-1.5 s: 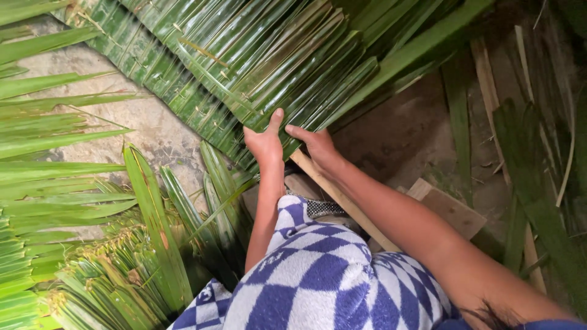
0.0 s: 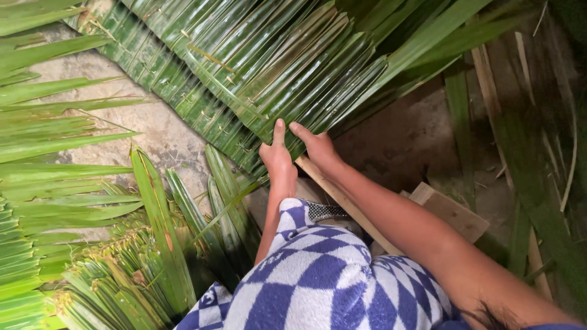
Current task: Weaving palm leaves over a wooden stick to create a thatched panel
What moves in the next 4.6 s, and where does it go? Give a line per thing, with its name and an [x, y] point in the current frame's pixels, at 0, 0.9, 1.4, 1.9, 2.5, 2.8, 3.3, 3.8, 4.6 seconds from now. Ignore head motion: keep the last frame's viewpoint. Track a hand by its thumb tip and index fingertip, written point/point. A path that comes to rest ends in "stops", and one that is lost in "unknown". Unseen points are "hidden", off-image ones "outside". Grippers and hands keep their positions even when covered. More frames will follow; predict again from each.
long green palm leaf: [358, 96] [358, 93] [377, 91] [374, 72] [373, 73] [374, 73] [350, 81] [339, 82] [349, 83]
thatched palm panel on wooden stick: [264, 60] [255, 58] [244, 42] [237, 32] [240, 33] [239, 32] [237, 34] [238, 33] [238, 38]
left hand: [284, 119]/[278, 133] [276, 129]/[273, 127] [275, 125]/[272, 122] [272, 124]/[270, 118] [275, 125]/[271, 119] [275, 123]/[270, 117] [275, 121]/[272, 119] [281, 115]/[276, 119] [272, 126]/[277, 121]
right hand: [291, 129]/[299, 124] [329, 118]/[331, 126] [367, 107]/[368, 112] [368, 87]/[380, 78] [369, 47]/[370, 50] [393, 68]/[359, 77] [297, 114]/[302, 118] [296, 113]/[303, 119] [361, 49]/[363, 39]

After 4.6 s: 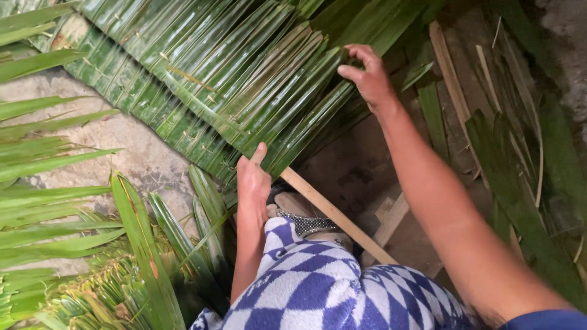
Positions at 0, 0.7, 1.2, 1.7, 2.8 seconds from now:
thatched palm panel on wooden stick: [225, 66] [225, 64] [230, 65] [231, 64] [245, 69]
thin stitching strip: [191, 79] [191, 79] [191, 79] [191, 79] [207, 93]
left hand: [261, 146]/[265, 141] [271, 137]/[267, 137] [272, 134]/[269, 139] [254, 141]/[260, 158] [220, 91]/[215, 85]
right hand: [342, 71]/[343, 62] [323, 121]/[335, 126] [272, 137]/[279, 133] [270, 133]/[280, 135] [282, 143]/[281, 147]

